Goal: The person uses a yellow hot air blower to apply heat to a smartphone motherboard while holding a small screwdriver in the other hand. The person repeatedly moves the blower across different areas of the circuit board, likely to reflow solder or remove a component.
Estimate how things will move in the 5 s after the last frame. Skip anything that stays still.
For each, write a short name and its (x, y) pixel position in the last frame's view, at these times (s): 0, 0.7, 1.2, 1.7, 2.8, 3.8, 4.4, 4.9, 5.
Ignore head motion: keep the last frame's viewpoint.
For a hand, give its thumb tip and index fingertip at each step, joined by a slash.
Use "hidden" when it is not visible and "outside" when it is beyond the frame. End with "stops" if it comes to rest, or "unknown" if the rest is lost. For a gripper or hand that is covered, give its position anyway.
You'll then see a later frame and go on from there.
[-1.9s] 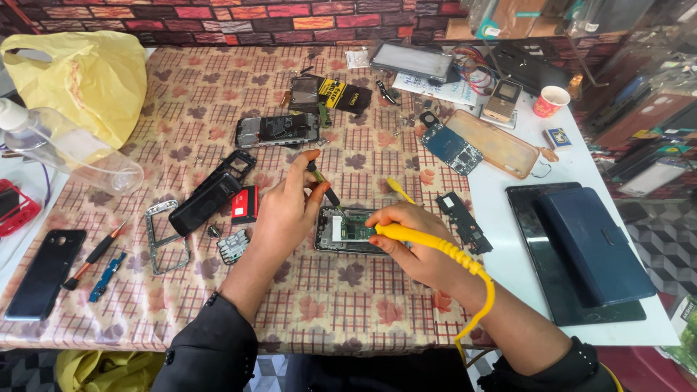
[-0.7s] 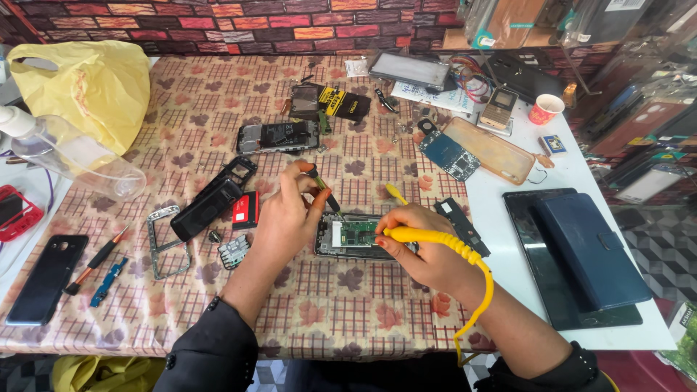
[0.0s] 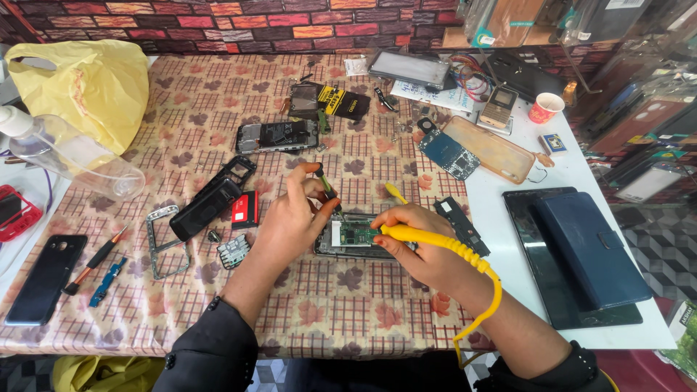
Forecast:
yellow corded heating tool: (425, 237) (417, 240) (416, 239) (423, 233) (427, 242) (435, 225) (431, 230) (425, 232) (422, 233)
right hand: (378, 239)/(387, 224) (372, 244)/(380, 230) (371, 244)/(380, 228) (379, 240)/(385, 222) (380, 252)/(386, 238) (391, 246)/(395, 239) (386, 246)/(394, 240) (382, 238)/(385, 221) (379, 239)/(382, 224)

